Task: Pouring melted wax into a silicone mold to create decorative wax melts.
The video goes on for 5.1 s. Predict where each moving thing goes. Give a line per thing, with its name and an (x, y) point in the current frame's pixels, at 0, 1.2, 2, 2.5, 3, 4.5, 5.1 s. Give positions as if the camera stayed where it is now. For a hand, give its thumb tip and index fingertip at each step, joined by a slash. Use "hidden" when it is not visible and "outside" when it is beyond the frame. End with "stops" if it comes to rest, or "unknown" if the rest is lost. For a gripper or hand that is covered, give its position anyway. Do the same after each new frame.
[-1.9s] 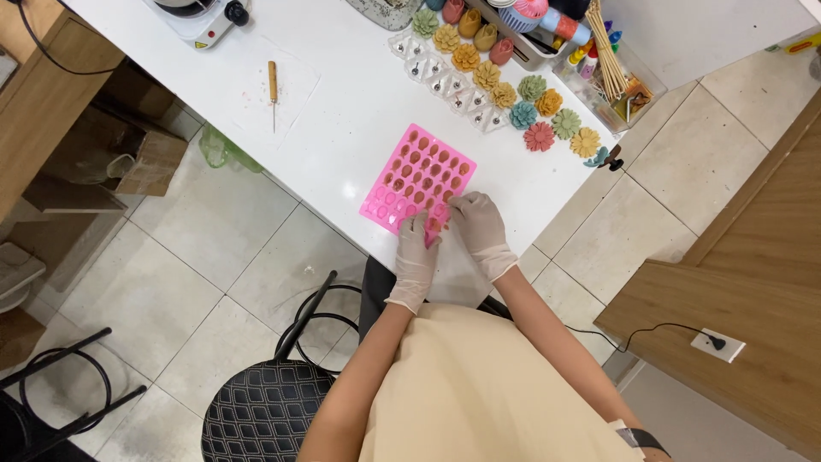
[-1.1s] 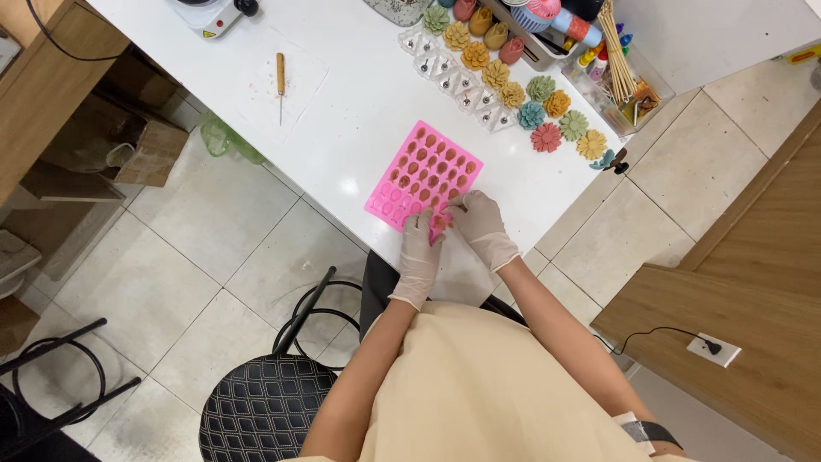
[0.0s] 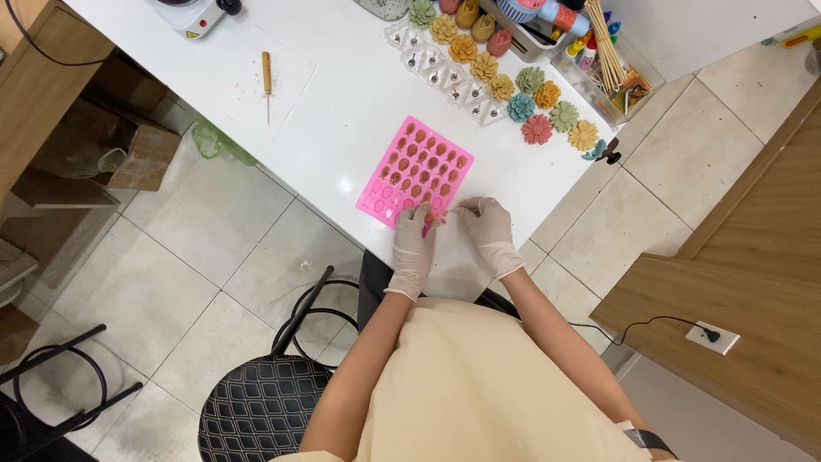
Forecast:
left hand: (438, 223)/(428, 205) (418, 231)/(420, 222) (406, 218)/(415, 223) (408, 220)/(417, 226) (408, 222)/(418, 228) (406, 221)/(420, 225) (398, 226)/(399, 242)
right hand: (462, 211)/(464, 206) (449, 225)/(453, 219) (439, 226)/(442, 214) (441, 220)/(445, 215) (438, 228)/(447, 221) (428, 251)/(420, 229) (462, 228)/(459, 219)

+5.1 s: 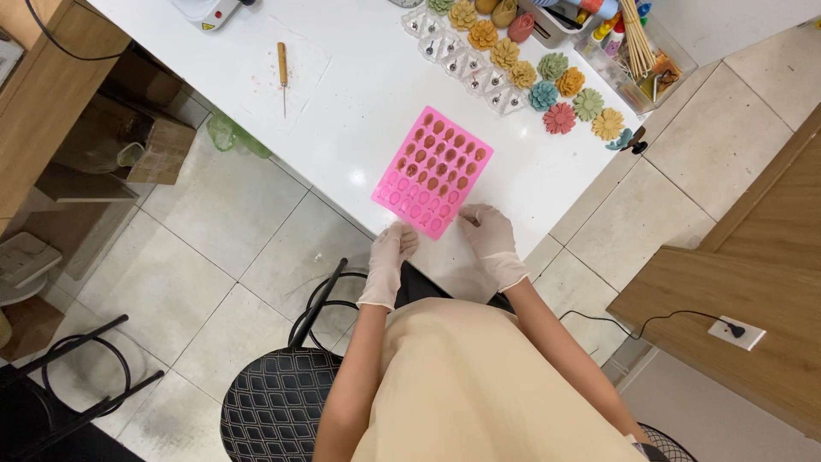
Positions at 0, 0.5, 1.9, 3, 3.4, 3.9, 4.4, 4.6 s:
left hand: (400, 219)/(402, 236) (399, 224)/(412, 227) (416, 232)/(429, 237) (415, 233)/(426, 231) (422, 233)/(440, 236) (422, 233)/(434, 239) stops
right hand: (464, 220)/(461, 210) (443, 228)/(447, 215) (438, 225)/(438, 216) (428, 248)/(435, 242) (429, 255)/(429, 249) (456, 217)/(461, 206) (450, 219)/(455, 214) (451, 222)/(459, 219)

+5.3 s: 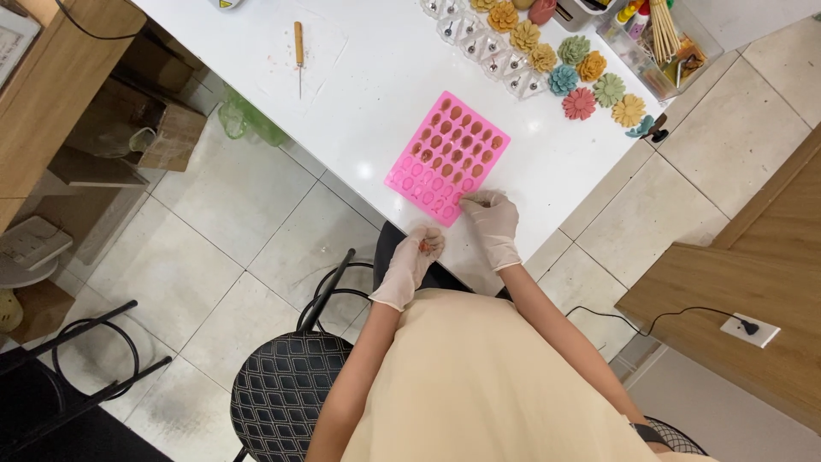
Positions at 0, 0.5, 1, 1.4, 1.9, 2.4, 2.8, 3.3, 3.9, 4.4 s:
bunch of orange wax scraps: (425, 246) (424, 245) (425, 243) (427, 235) (380, 223) (45, 250) outside hidden hidden hidden
left hand: (423, 226)/(434, 233) (422, 226)/(432, 232) (423, 226)/(431, 233) (421, 215)/(434, 220) (363, 205)/(387, 199) outside/(32, 221) outside outside outside outside
right hand: (463, 200)/(469, 198) (461, 200)/(463, 196) (445, 202)/(447, 192) (459, 203)/(460, 194) (403, 231)/(404, 214) (59, 245)/(52, 234) outside outside outside outside

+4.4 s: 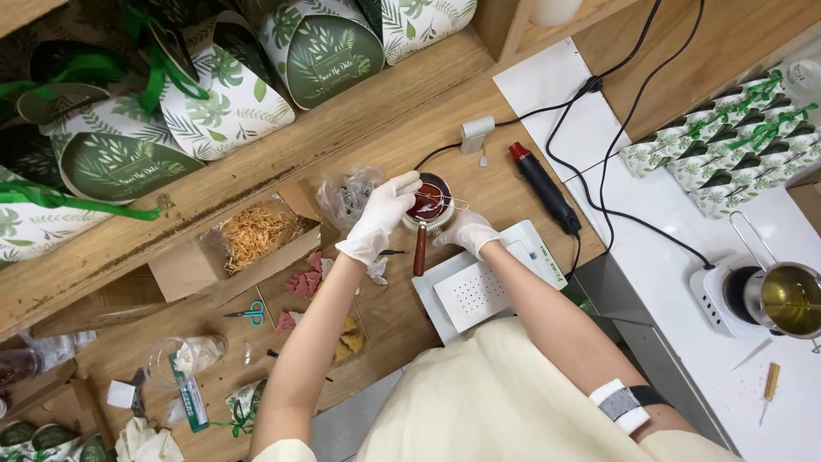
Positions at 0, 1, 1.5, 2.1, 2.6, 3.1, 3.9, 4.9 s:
small wooden-handled saucepan of red wax: (427, 199) (427, 199) (427, 199) (427, 199) (427, 199) (436, 200) (696, 343) outside
small wire-handled metal ladle: (444, 200) (444, 200) (444, 200) (444, 200) (432, 181) (439, 197) (772, 366) outside
left hand: (412, 200)/(416, 175) (401, 245)/(394, 220) unknown
right hand: (437, 246)/(442, 223) (438, 238)/(442, 226) (447, 227)/(463, 184) (450, 207)/(446, 195) (421, 179)/(417, 169) (450, 181)/(446, 181) outside outside

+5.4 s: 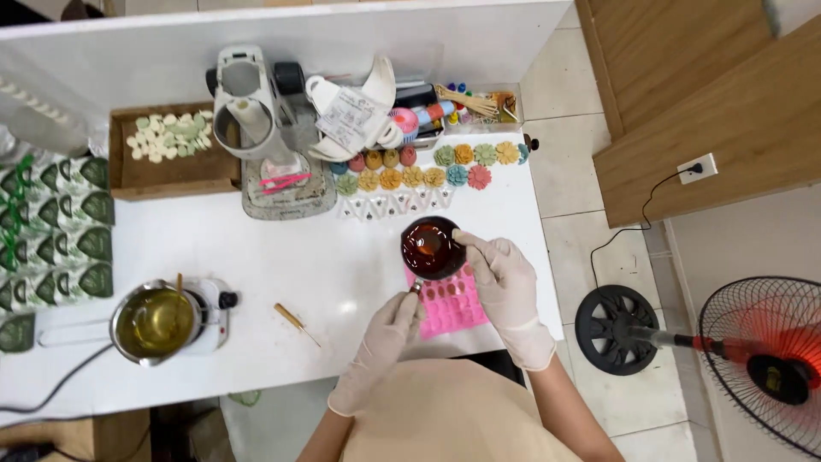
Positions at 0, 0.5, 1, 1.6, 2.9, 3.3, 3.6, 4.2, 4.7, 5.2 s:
pink silicone mold: (446, 290) (446, 290) (446, 290) (428, 249) (437, 232) (439, 228) (416, 239) stops
small wooden-handled saucepan of red wax: (434, 248) (470, 223) (441, 221) (350, 203) (338, 188) (335, 191) (332, 193) (321, 188) (321, 185) (346, 194)
small wire-handled metal ladle: (444, 239) (484, 214) (455, 218) (357, 187) stops
left hand: (415, 300)/(420, 319) (443, 277)/(451, 290) (415, 269)/(421, 288) (340, 255)/(353, 272) (335, 250)/(348, 267) (334, 252)/(348, 268) (332, 254)/(347, 269) (324, 252)/(340, 266) (327, 249)/(342, 264) (349, 253)/(360, 268)
right hand: (469, 253)/(460, 234) (510, 221)/(500, 212) (475, 222)/(470, 212) (468, 285)/(475, 278) (485, 216)/(479, 210) (481, 199)/(473, 196) (453, 206)/(452, 202) (385, 211)/(378, 200) (400, 194)/(396, 188) (411, 201)/(406, 184)

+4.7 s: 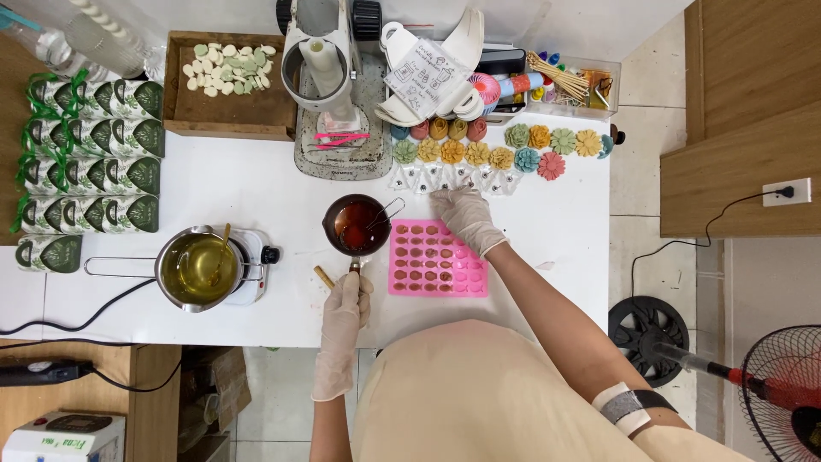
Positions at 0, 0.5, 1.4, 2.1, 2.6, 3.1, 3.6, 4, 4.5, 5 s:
small wooden-handled saucepan of red wax: (357, 225) (382, 232) (436, 232) (463, 235) (454, 242) (454, 246) (453, 246) (449, 249) (429, 258) (424, 268)
small wire-handled metal ladle: (381, 216) (381, 216) (456, 233) (494, 239) (493, 244) (491, 247) (494, 247) (498, 246) (504, 238) (504, 232)
left hand: (355, 276)/(368, 294) (377, 281)/(387, 297) (422, 277)/(428, 284) (456, 282)/(459, 292) (456, 290)/(463, 296) (457, 291)/(464, 296) (457, 291)/(465, 295) (454, 293)/(459, 293) (437, 301)/(448, 313) (434, 313)/(448, 326)
right hand: (436, 205)/(433, 197) (449, 226)/(446, 204) (474, 231)/(466, 222) (517, 217)/(505, 219) (516, 217)/(505, 222) (511, 218)/(500, 223) (513, 220)/(503, 222) (520, 215)/(510, 221) (529, 206)/(516, 212) (525, 205)/(514, 209)

